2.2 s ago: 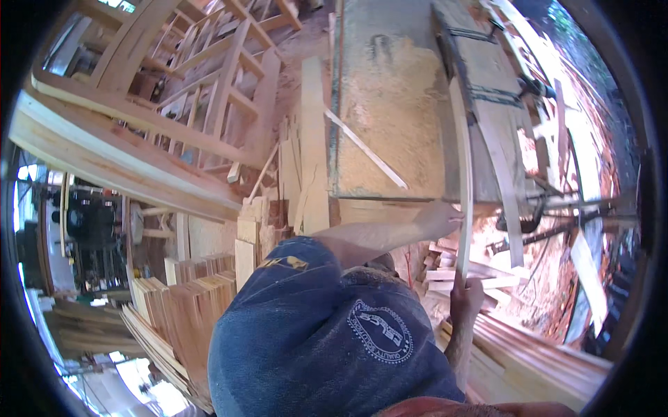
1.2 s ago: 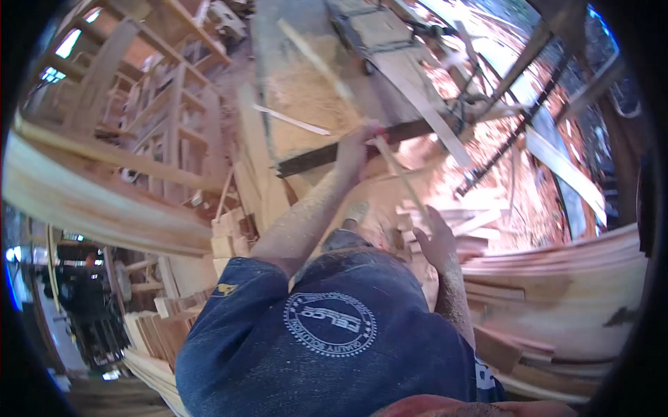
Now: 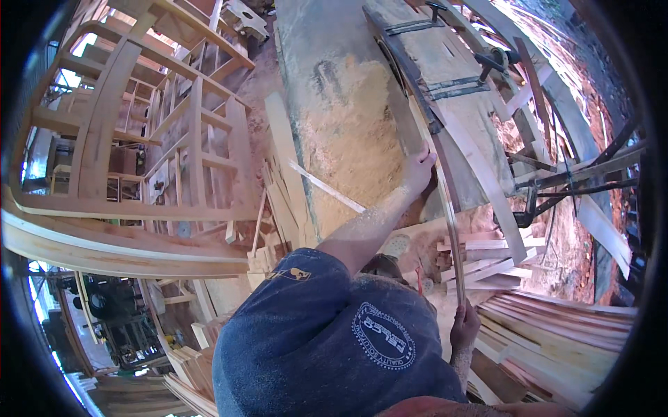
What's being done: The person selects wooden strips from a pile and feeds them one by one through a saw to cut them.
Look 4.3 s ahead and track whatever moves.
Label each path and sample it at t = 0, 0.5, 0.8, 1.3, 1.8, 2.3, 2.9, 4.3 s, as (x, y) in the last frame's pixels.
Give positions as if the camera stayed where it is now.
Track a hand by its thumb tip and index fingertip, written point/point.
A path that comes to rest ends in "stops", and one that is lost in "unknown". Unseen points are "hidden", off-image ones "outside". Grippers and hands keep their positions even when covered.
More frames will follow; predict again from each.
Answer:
long thin pale wooden strip: (438, 172) (434, 170) (431, 163) (428, 155) (425, 146) (419, 127) (417, 123) (413, 113)
left hand: (433, 151)/(424, 139) (424, 139)/(419, 129) (421, 129)/(418, 122) (418, 123)/(414, 115) (413, 109)/(408, 101) (408, 98)/(403, 92) (412, 109)/(407, 106) (412, 106)/(410, 104)
right hand: (461, 303)/(464, 295) (458, 294)/(459, 286) (456, 283)/(457, 276) (453, 276)/(456, 269) (454, 260)/(456, 253) (450, 247)/(453, 241) (448, 231)/(450, 225) (443, 214)/(449, 202)

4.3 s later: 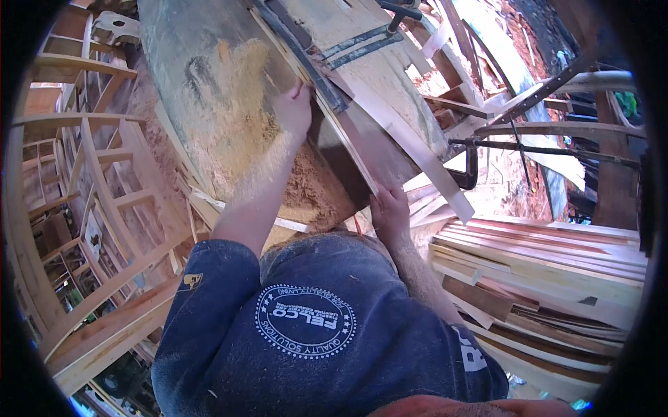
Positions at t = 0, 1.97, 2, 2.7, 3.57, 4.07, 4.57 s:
long thin pale wooden strip: (312, 92) (289, 62) (291, 61) (377, 200) (344, 277) (303, 312) (271, 329)
thin pale wooden slat: hidden hidden hidden hidden (398, 201) (402, 212) (348, 284)
left hand: (308, 83)/(306, 80) (301, 69)/(306, 65) (301, 68)/(306, 64) (395, 224)/(384, 205) (330, 273)/(345, 267) (268, 309)/(291, 303) (235, 335)/(248, 321)
right hand: (374, 196)/(378, 182) (353, 157)/(355, 151) (354, 157)/(356, 151) (423, 285)/(422, 275) (441, 275)/(433, 286) (424, 279)/(419, 288) (390, 329)/(392, 321)

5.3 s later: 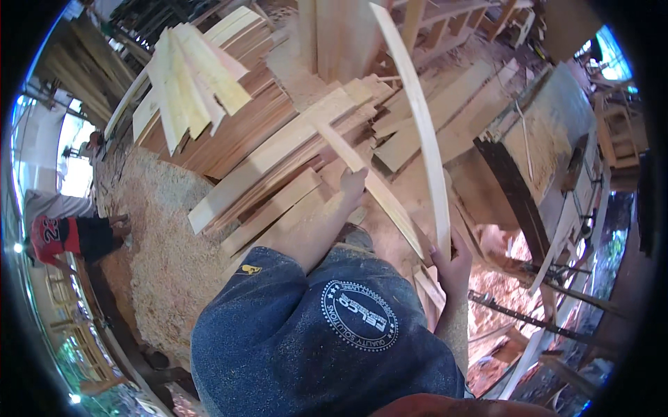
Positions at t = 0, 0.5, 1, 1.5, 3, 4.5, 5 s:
long thin pale wooden strip: (368, 179) (347, 184) (377, 153) (485, 211) (541, 214) hidden hidden
thin pale wooden slat: (425, 120) (240, 69) (211, 70) hidden hidden hidden hidden
left hand: (366, 164)/(365, 163) (336, 168)/(332, 162) (372, 139)/(381, 153) (492, 208)/(489, 232) (546, 211)/(545, 209) (600, 298)/(600, 300) (456, 287)/(454, 285)
right hand: (433, 245)/(442, 226) (250, 113)/(269, 85) (392, 260)/(403, 243) (433, 311)/(442, 303) (506, 264)/(499, 263) (423, 290)/(411, 291) (409, 305)/(398, 310)

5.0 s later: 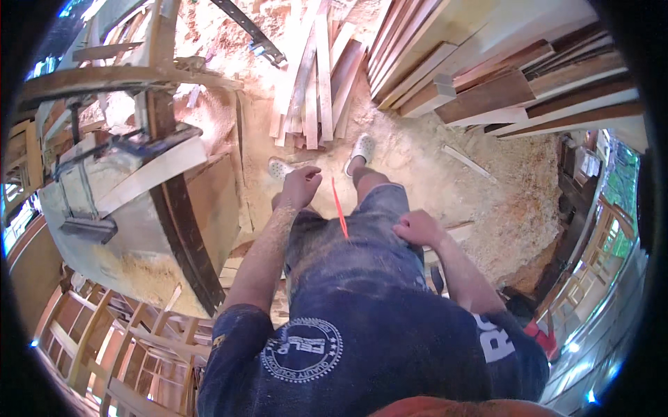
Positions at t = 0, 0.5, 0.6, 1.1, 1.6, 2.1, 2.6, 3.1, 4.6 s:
pale wooden plank: (291, 68) (291, 68) (293, 68) (311, 49) (436, 92) (99, 186) (165, 277) (145, 281) (117, 256)
left hand: (318, 171)/(316, 167) (288, 103)/(280, 104) (288, 100)/(277, 100) (304, 108)/(299, 106) (269, 212)/(253, 183) (229, 214)/(230, 194) (181, 229)/(181, 224) (138, 230)/(141, 222) (125, 218)/(120, 214)
right hand: (393, 230)/(406, 231) (396, 203)/(401, 202) (395, 201)/(400, 201) (393, 185)/(398, 185) (429, 43)/(401, 34) (195, 256)/(167, 165) (311, 224)/(292, 197) (279, 241)/(273, 219) (232, 232)/(232, 216)

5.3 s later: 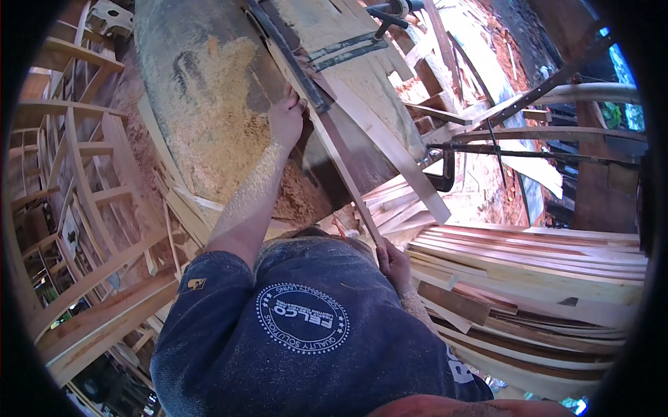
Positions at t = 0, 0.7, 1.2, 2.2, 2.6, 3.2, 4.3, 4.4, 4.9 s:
pale wooden plank: (322, 129) (315, 117) (308, 106) (307, 105) (304, 99) (300, 92) (293, 80) (291, 79) (289, 75)
left hand: (302, 99)/(299, 87) (297, 87)/(296, 78) (291, 79)/(287, 73) (307, 104)/(305, 96) (303, 96)/(303, 89) (297, 87)/(295, 79) (300, 98)/(297, 88) (301, 98)/(299, 88) (297, 86)/(298, 80)
right hand: (379, 245)/(380, 234) (373, 233)/(374, 221) (369, 224)/(371, 213) (362, 210)/(361, 201) (357, 201)/(357, 191) (351, 190)/(355, 185) (343, 172)/(347, 169) (342, 171)/(346, 167) (337, 160)/(340, 158)

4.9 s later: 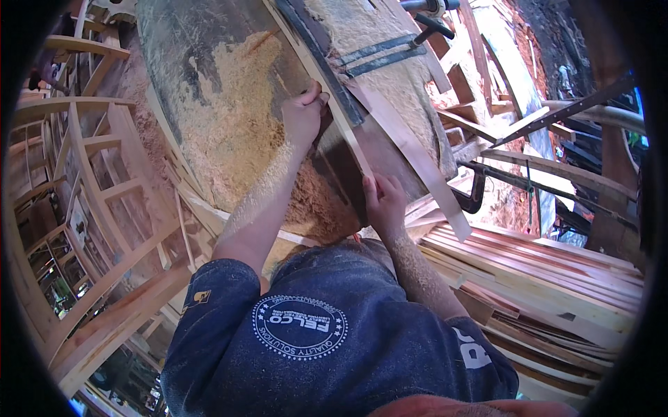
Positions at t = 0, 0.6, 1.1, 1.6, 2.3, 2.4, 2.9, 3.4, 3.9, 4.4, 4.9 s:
pale wooden plank: (317, 78) (308, 61) (305, 55) (298, 48) (296, 46) (300, 49) (354, 148) (406, 244) (434, 278) (374, 212) (361, 167)
left hand: (325, 91)/(326, 83) (316, 75)/(312, 67) (327, 97)/(324, 86) (320, 83)/(318, 74) (312, 66)/(307, 58) (320, 77)/(315, 68) (374, 186)/(369, 170) (416, 268)/(432, 265) (446, 289)/(448, 260) (363, 180)/(364, 175) (340, 123)/(330, 109)
right hand: (367, 176)/(370, 172) (360, 159)/(362, 156) (354, 149)/(357, 148) (347, 134)/(361, 127) (340, 121)/(357, 112) (345, 132)/(360, 127) (396, 237)/(404, 236) (438, 301)/(442, 299) (435, 299)/(455, 282) (407, 293)/(412, 275) (400, 269)/(404, 255)

